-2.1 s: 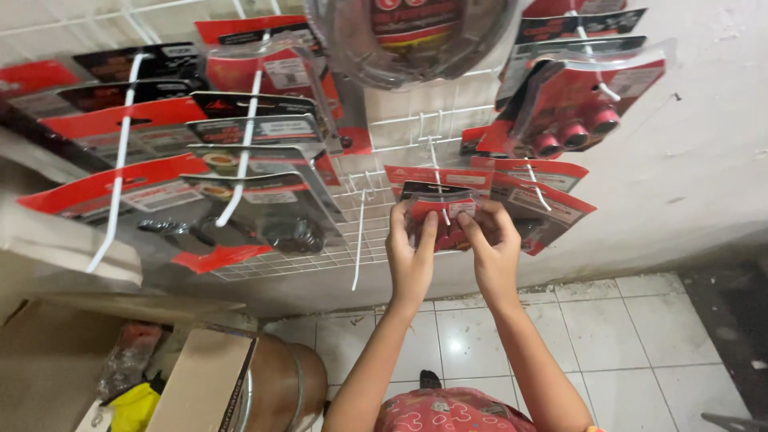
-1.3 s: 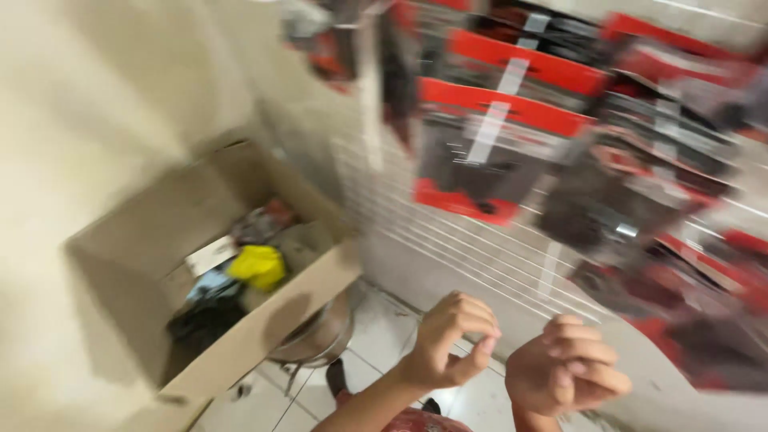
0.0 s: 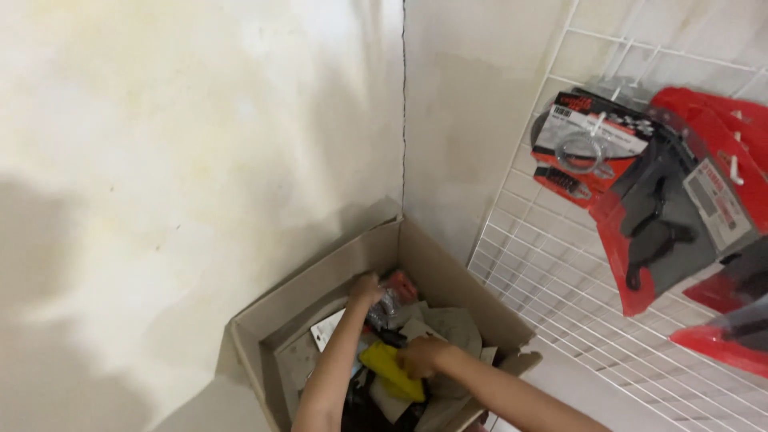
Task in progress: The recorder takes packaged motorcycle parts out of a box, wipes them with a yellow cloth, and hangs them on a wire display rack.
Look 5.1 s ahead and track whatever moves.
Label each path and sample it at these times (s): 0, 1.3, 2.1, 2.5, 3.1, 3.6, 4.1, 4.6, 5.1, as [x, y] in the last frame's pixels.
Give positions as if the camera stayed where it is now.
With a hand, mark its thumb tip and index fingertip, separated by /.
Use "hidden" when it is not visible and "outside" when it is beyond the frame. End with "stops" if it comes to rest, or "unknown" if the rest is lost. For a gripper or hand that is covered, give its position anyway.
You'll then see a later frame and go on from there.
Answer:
red-carded blister pack of pink rollers: [384, 305] [340, 362] [365, 405] [359, 406] [363, 406] [357, 407] [366, 387] [354, 369] [350, 395]
yellow cloth: [391, 370] [434, 361] [416, 357] [406, 351] [397, 396] [437, 359] [443, 364] [414, 359] [403, 371]
left hand: [384, 289]/[374, 287] [333, 363]/[335, 348] [356, 391]/[364, 376] [346, 397]/[350, 361] [358, 399]/[362, 366] [351, 394]/[360, 346] [336, 370]/[348, 341] [322, 362]/[337, 333] [323, 379]/[357, 366]
right hand: [415, 377]/[404, 368] [447, 350]/[452, 322] [442, 364]/[450, 283] [447, 336]/[441, 311] [408, 383]/[410, 379] [465, 331]/[459, 321] [440, 368]/[452, 324] [358, 395]/[337, 375] [355, 399]/[350, 363]

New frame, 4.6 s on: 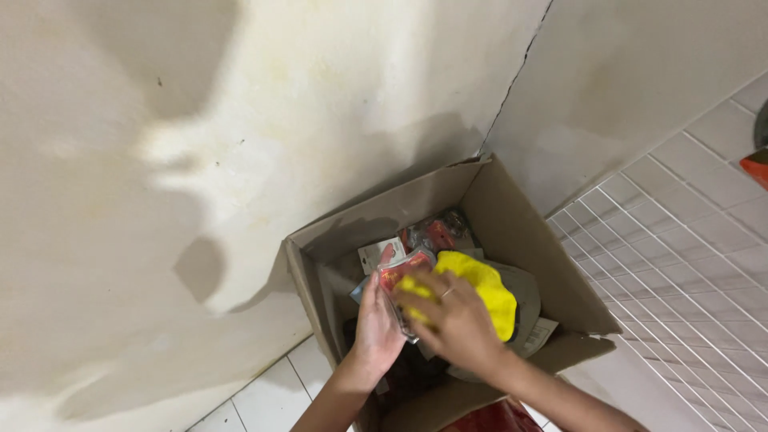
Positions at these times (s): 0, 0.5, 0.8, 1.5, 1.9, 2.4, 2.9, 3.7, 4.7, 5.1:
red-carded blister pack of pink rollers: [404, 286] [394, 307] [402, 303] [403, 308] [406, 332] [414, 337] [412, 323] [388, 298] [390, 288] [388, 289]
yellow cloth: [478, 292] [460, 300] [466, 311] [471, 299] [458, 292] [468, 297] [476, 293] [481, 322] [460, 292] [459, 289]
left hand: [377, 274]/[394, 246] [372, 289]/[409, 283] [377, 285]/[410, 285] [378, 282]/[417, 273] [377, 280]/[403, 259] [389, 285]/[424, 287] [384, 282]/[424, 275] [341, 283]/[381, 274] [343, 275]/[385, 267] [344, 282]/[379, 265]
right hand: [413, 316]/[395, 292] [407, 318]/[408, 281] [414, 309]/[409, 285] [408, 306]/[401, 286] [402, 314]/[397, 300] [418, 318]/[394, 297] [429, 311]/[408, 294] [429, 332]/[420, 317] [415, 294]/[408, 275] [414, 295]/[407, 276]

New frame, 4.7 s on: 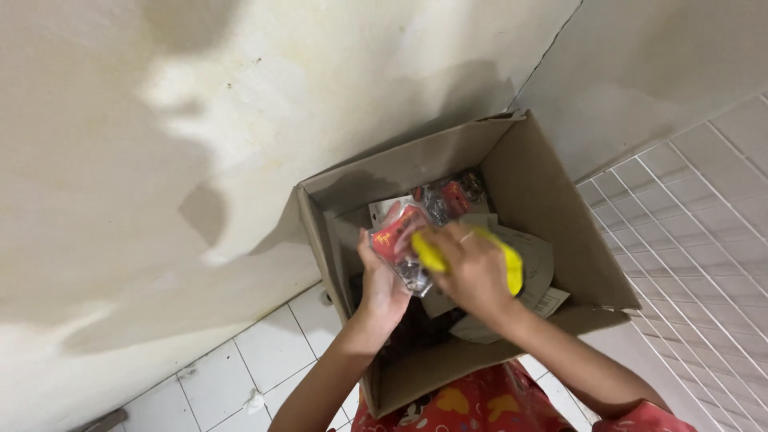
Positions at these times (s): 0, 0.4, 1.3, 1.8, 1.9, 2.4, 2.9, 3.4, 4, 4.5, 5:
red-carded blister pack of pink rollers: [403, 246] [401, 247] [404, 240] [399, 249] [408, 230] [398, 244] [393, 235] [415, 254] [411, 251] [435, 220] [441, 214]
yellow cloth: [480, 258] [480, 255] [465, 252] [480, 252] [465, 255] [478, 259] [453, 248] [498, 224] [485, 245] [493, 266] [487, 274]
left hand: [356, 227]/[400, 223] [356, 234]/[393, 221] [359, 218]/[410, 210] [358, 226]/[398, 210] [368, 234]/[406, 224] [364, 222]/[399, 203] [365, 228]/[397, 216] [378, 222]/[425, 220] [371, 225]/[416, 221] [404, 213]/[446, 200] [407, 205]/[448, 194]
right hand: [430, 255]/[427, 234] [431, 256]/[426, 235] [409, 281]/[402, 264] [414, 258]/[411, 235] [399, 264]/[396, 248] [414, 256]/[407, 238] [397, 259]/[380, 241] [441, 238]/[424, 220] [425, 240]/[416, 224] [429, 258]/[421, 234] [416, 260]/[409, 236]

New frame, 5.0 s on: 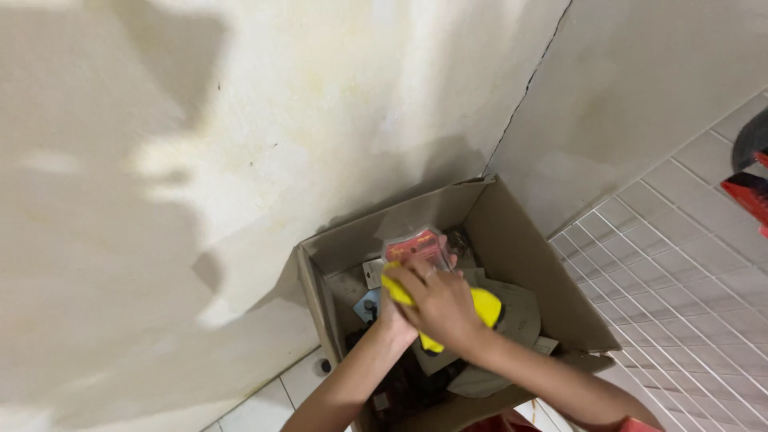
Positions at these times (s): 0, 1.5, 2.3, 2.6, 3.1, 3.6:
red-carded blister pack of pink rollers: [418, 254] [396, 270] [395, 262] [385, 266] [383, 260] [387, 254]
yellow cloth: [462, 306] [479, 298] [447, 299] [427, 325] [453, 286] [435, 321]
left hand: [387, 247]/[424, 237] [362, 250]/[401, 240] [371, 253]/[383, 234] [359, 265]/[384, 237] [348, 247]/[395, 216] [351, 245]/[375, 214]
right hand: [397, 297]/[390, 274] [435, 293]/[422, 261] [440, 300]/[439, 277] [411, 338]/[393, 309] [443, 275]/[439, 252] [406, 319]/[386, 299]

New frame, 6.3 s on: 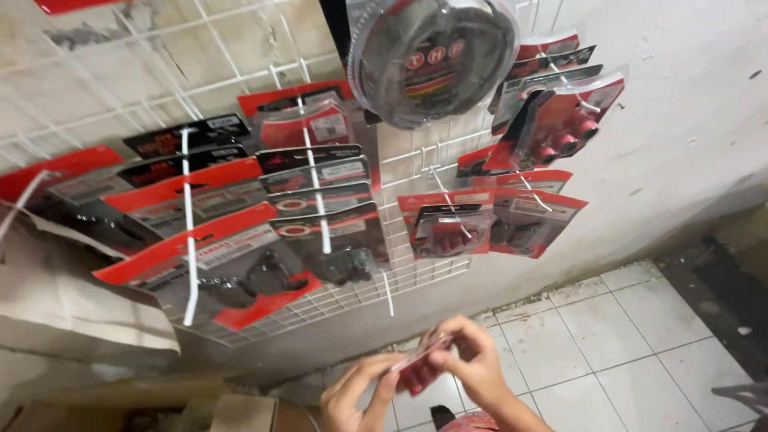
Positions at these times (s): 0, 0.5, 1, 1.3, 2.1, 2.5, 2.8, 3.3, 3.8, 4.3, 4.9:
red-carded blister pack of pink rollers: [421, 362] [424, 333] [409, 332] [404, 331] [400, 327] [434, 326] [439, 328] [437, 334] [438, 336] [440, 328] [411, 323]
left hand: [401, 369]/[404, 358] [402, 325]/[408, 321] [393, 330]/[396, 309] [388, 326]/[388, 315] [387, 343]/[412, 305] [390, 299]/[425, 303] [398, 288]/[407, 302] [404, 283]/[414, 303] [393, 285]/[410, 307] [394, 291]/[414, 286] [400, 315]/[411, 301]
right hand: [433, 355]/[435, 344] [446, 322]/[441, 318] [430, 321]/[425, 314] [422, 319]/[417, 313] [422, 315]/[417, 309] [455, 302]/[448, 301] [462, 306]/[454, 301] [459, 312]/[452, 305] [460, 313]/[454, 306] [459, 310]/[455, 305] [428, 304]/[424, 302]

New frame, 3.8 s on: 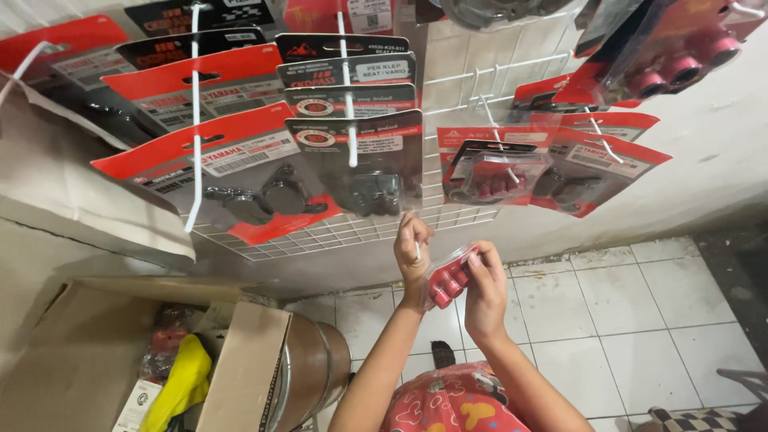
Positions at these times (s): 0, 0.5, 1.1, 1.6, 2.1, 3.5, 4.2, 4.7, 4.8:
red-carded blister pack of pink rollers: [450, 277] [452, 270] [421, 264] hidden hidden hidden hidden hidden hidden
yellow cloth: [181, 382] [181, 382] [181, 382] [181, 382] [181, 382] [174, 365] [93, 406] [82, 430] [79, 418]
left hand: [403, 225]/[420, 248] [405, 232]/[426, 227] [411, 256]/[422, 242] [390, 190]/[376, 171] [391, 198]/[381, 180] [57, 417]/[63, 406] [67, 431]/[63, 407] outside/[46, 413] outside/[35, 417]
right hand: [474, 254]/[468, 248] [473, 251]/[469, 246] [440, 245]/[435, 243] [432, 184]/[430, 171] [434, 193]/[433, 180] [195, 399]/[191, 392] [87, 383]/[74, 373] [80, 395]/[78, 395] [80, 375]/[83, 378]

